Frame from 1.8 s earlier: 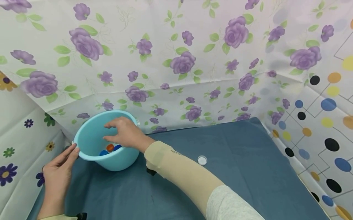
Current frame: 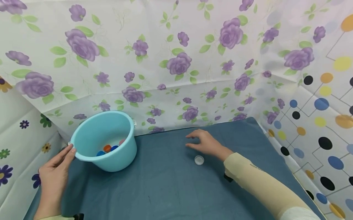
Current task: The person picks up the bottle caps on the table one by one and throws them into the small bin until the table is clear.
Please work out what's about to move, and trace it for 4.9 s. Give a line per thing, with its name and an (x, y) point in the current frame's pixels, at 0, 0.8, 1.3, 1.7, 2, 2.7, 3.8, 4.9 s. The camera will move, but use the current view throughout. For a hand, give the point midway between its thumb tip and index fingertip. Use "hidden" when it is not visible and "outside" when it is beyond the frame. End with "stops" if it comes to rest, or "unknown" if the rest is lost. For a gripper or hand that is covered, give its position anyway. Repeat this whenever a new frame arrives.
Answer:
white bottle cap: (199, 160) (199, 160) (195, 154) (192, 149) (191, 149) (191, 148) (175, 132) (139, 123)
right hand: (183, 141) (196, 159) (192, 154) (189, 150) (189, 150) (188, 148) (173, 134) (138, 125)

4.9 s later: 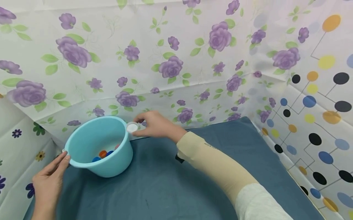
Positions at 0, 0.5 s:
white bottle cap: (132, 127) (111, 131)
right hand: (132, 129) (112, 133)

